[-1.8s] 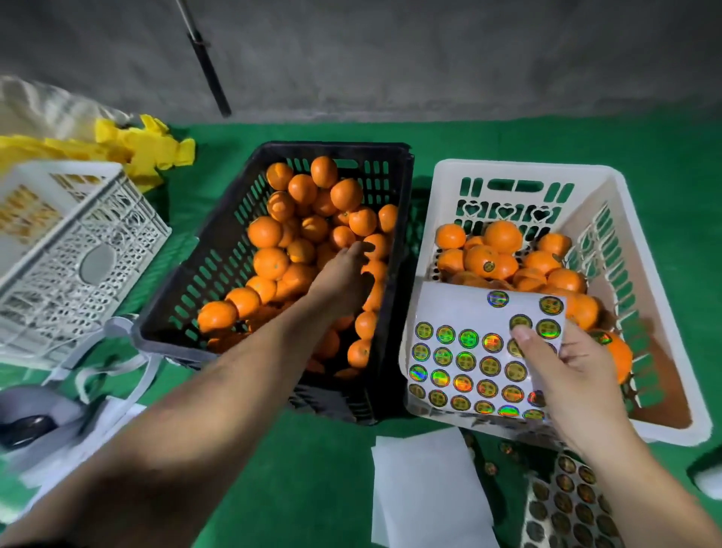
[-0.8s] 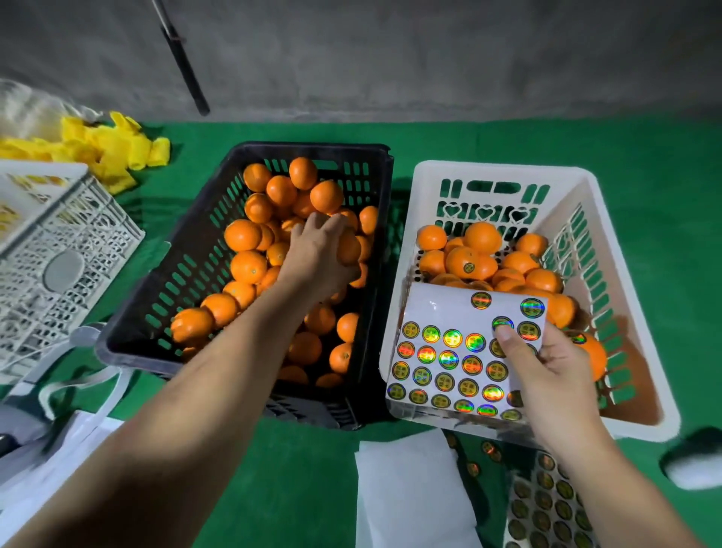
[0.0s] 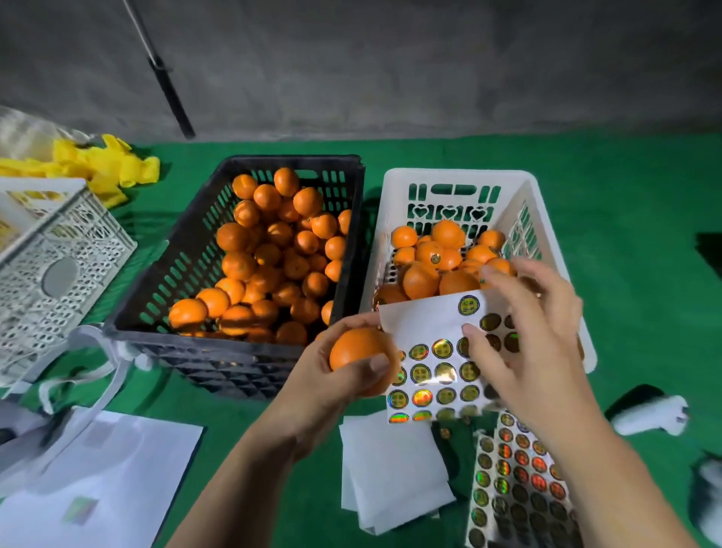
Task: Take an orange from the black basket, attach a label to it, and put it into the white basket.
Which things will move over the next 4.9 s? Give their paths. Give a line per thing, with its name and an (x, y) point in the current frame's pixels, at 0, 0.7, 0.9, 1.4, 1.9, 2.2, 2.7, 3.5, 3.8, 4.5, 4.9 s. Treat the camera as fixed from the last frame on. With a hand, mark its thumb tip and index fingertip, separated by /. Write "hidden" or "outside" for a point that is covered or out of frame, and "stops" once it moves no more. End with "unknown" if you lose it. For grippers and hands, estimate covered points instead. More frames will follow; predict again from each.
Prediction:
sheet of holographic stickers: (446, 357) (455, 409) (465, 402) (455, 402) (454, 405) (450, 409) (468, 398) (359, 359) (370, 344) stops
orange: (363, 359) (361, 363) (365, 365) (358, 368) (360, 369) (386, 371) (371, 368) (427, 379) (512, 284) (481, 284) (467, 289)
round holographic label: hidden hidden hidden (484, 359) (501, 346) (435, 340) hidden hidden hidden (485, 279) (468, 279)
left hand: (385, 366)/(381, 325) (394, 389)/(385, 327) (397, 401)/(387, 322) (389, 406)/(382, 320) (390, 407)/(384, 325) (430, 423)/(401, 310) (403, 369)/(396, 333) (349, 327)/(338, 322) (348, 319)/(350, 301) (340, 321)/(345, 310) (346, 323)/(348, 314)
right hand: (467, 325)/(480, 273) (468, 355)/(451, 353) (478, 353)/(461, 357) (476, 364)/(477, 347) (507, 350)/(493, 346) (429, 363)/(436, 356) (377, 434)/(378, 343) (416, 430)/(430, 331) (492, 314)/(514, 265) (461, 297)/(478, 266) (451, 304)/(456, 262)

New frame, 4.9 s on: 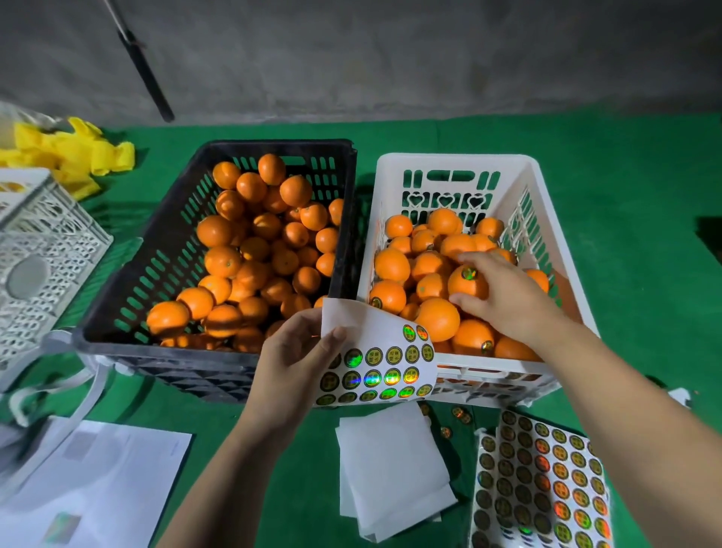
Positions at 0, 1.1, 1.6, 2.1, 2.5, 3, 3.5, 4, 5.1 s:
sheet of holographic stickers: (373, 355) (421, 308) (398, 318) (401, 322) (427, 325) (432, 373) (437, 378) (432, 383) (485, 365)
orange: (468, 284) hidden (486, 281) stops
orange: hidden hidden hidden (317, 258) (353, 318) (347, 358) (346, 373) (368, 383) (415, 404)
round holographic label: (469, 273) hidden (485, 280) stops
left hand: (341, 332)/(343, 320) (327, 254)/(343, 242) unknown
right hand: (452, 302)/(456, 256) (451, 278)/(449, 264) (427, 285)/(426, 271) (424, 290)/(423, 275) (450, 297)/(462, 264) (496, 328)/(496, 316) (508, 372)/(501, 358) (549, 324)/(544, 318) (406, 436)/(398, 365)

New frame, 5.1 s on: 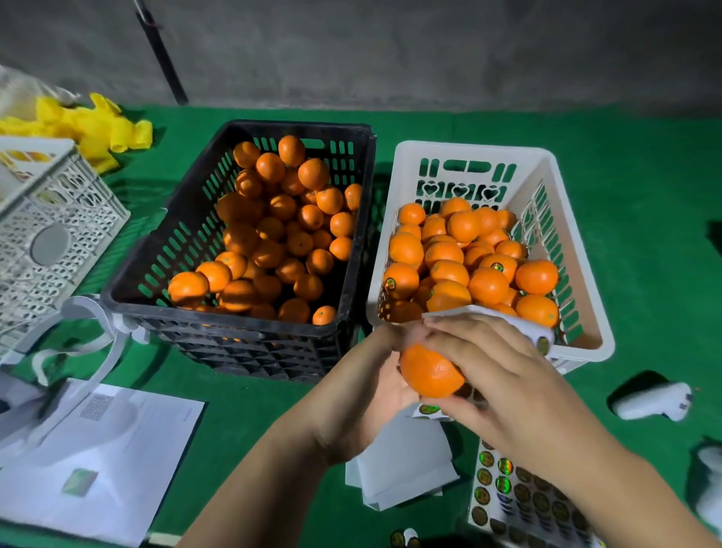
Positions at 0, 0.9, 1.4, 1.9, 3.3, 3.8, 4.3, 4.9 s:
sheet of holographic stickers: (502, 333) (424, 267) (444, 277) (445, 275) (443, 347) (442, 340) (430, 353) (415, 372)
orange: hidden hidden hidden (320, 260) (367, 347) (372, 345) (363, 338) (341, 340)
round holographic label: hidden hidden hidden hidden (509, 313) (502, 315) (492, 316) (480, 333)
left hand: (432, 332)/(462, 319) (375, 262)/(380, 251) unknown
right hand: (422, 398)/(417, 332) (450, 280)/(439, 266) (466, 275)/(459, 260) (467, 275)/(459, 258) (493, 327)/(494, 299) (497, 324)/(494, 301) (490, 324)/(493, 302) (479, 341)/(469, 317)

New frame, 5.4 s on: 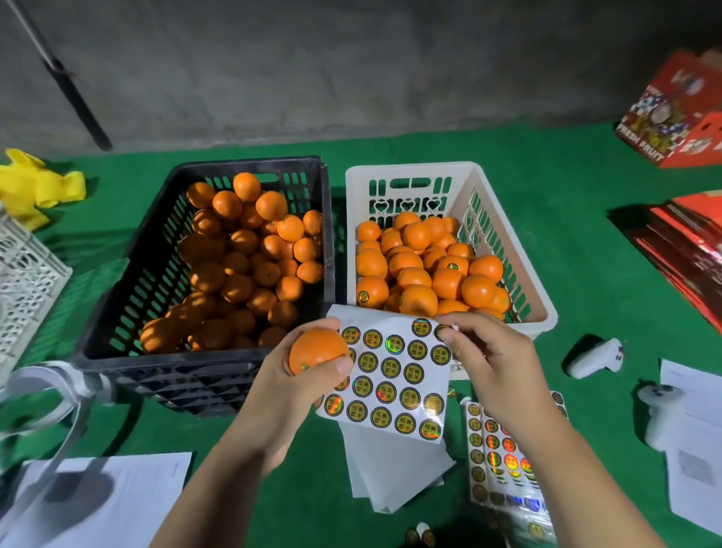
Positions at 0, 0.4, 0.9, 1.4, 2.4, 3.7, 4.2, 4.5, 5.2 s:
sheet of holographic stickers: (387, 373) (388, 380) (396, 382) (421, 369) (410, 359) (370, 301) (392, 300) (387, 316) (388, 317)
orange: (318, 354) (314, 357) (321, 361) (352, 353) (363, 345) (476, 295) (414, 321) (410, 332) (467, 275)
round holographic label: (444, 331) (446, 337) (459, 350) (479, 342) (516, 299) (467, 290) (435, 314) (430, 322) (471, 267)
left hand: (350, 368)/(340, 324) (340, 371)/(342, 331) (345, 374)/(347, 332) (385, 374)/(371, 324) (405, 360)/(378, 317) (346, 315)/(360, 283) (419, 315)/(412, 305) (411, 321)/(407, 317) (372, 319)/(368, 293)
right hand: (444, 335)/(435, 320) (446, 344)/(445, 322) (455, 357)/(451, 339) (478, 350)/(471, 336) (518, 307)/(521, 305) (486, 295)/(481, 285) (429, 321)/(427, 295) (431, 331)/(430, 326) (476, 263)/(524, 226)

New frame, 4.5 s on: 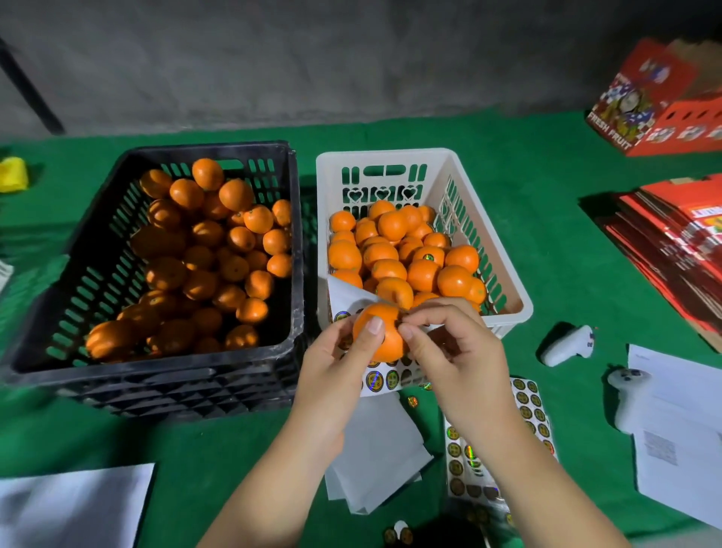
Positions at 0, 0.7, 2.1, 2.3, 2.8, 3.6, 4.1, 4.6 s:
sheet of holographic stickers: (357, 314) (358, 316) (348, 304) (349, 303) (348, 303) (339, 281) (356, 272) (298, 292)
orange: (381, 331) (442, 267) hidden hidden hidden hidden hidden hidden
orange: hidden hidden hidden hidden (297, 283) (339, 334) (361, 328) (405, 298)
round holographic label: (403, 320) (446, 259) hidden hidden hidden hidden hidden hidden
round holographic label: hidden hidden (408, 223) (409, 223) (398, 227) (343, 340) (364, 338) hidden
left hand: (382, 320)/(380, 314) (341, 317)/(336, 290) (260, 297)/(265, 267) (262, 293)/(263, 262) (292, 268)/(302, 252) (376, 380)/(337, 300) (391, 370)/(348, 287) (277, 297)/(265, 264)
right hand: (404, 329)/(403, 324) (451, 255)/(500, 215) (375, 282)/(410, 221) (376, 283)/(411, 223) (372, 281)/(405, 223) (341, 346)/(341, 343) (354, 331)/(339, 325) (405, 280)/(395, 299)

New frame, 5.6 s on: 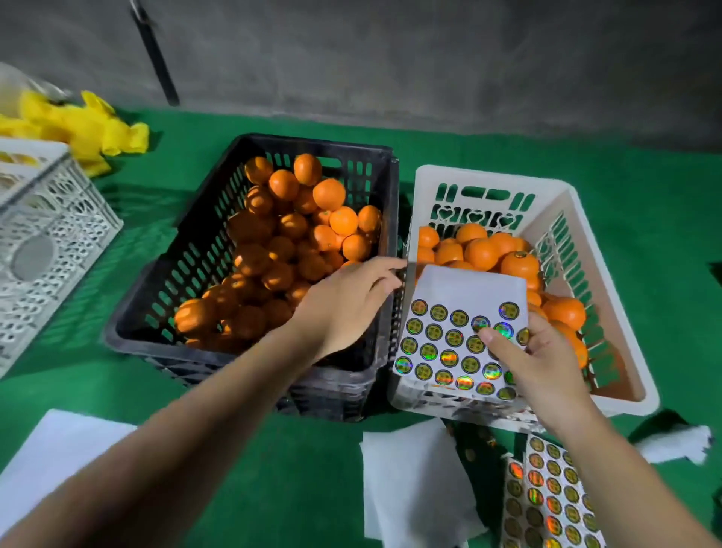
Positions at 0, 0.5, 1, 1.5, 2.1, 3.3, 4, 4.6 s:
sheet of holographic stickers: (465, 332) (456, 336) (451, 340) (473, 384) (481, 400) (512, 446) (461, 487) (472, 546)
orange: hidden hidden (341, 250) (427, 389) (441, 438) (443, 452) (454, 451) (462, 464)
round holographic label: (509, 311) (493, 312) (487, 314) (524, 350) (527, 369) (539, 393) (467, 427) hidden
right hand: (486, 334)/(487, 309) (475, 339)/(484, 318) (467, 332)/(478, 316) (493, 380)/(490, 331) (518, 391)/(527, 349) (538, 390)/(519, 407) (489, 456)/(470, 415) (451, 516)/(454, 407)

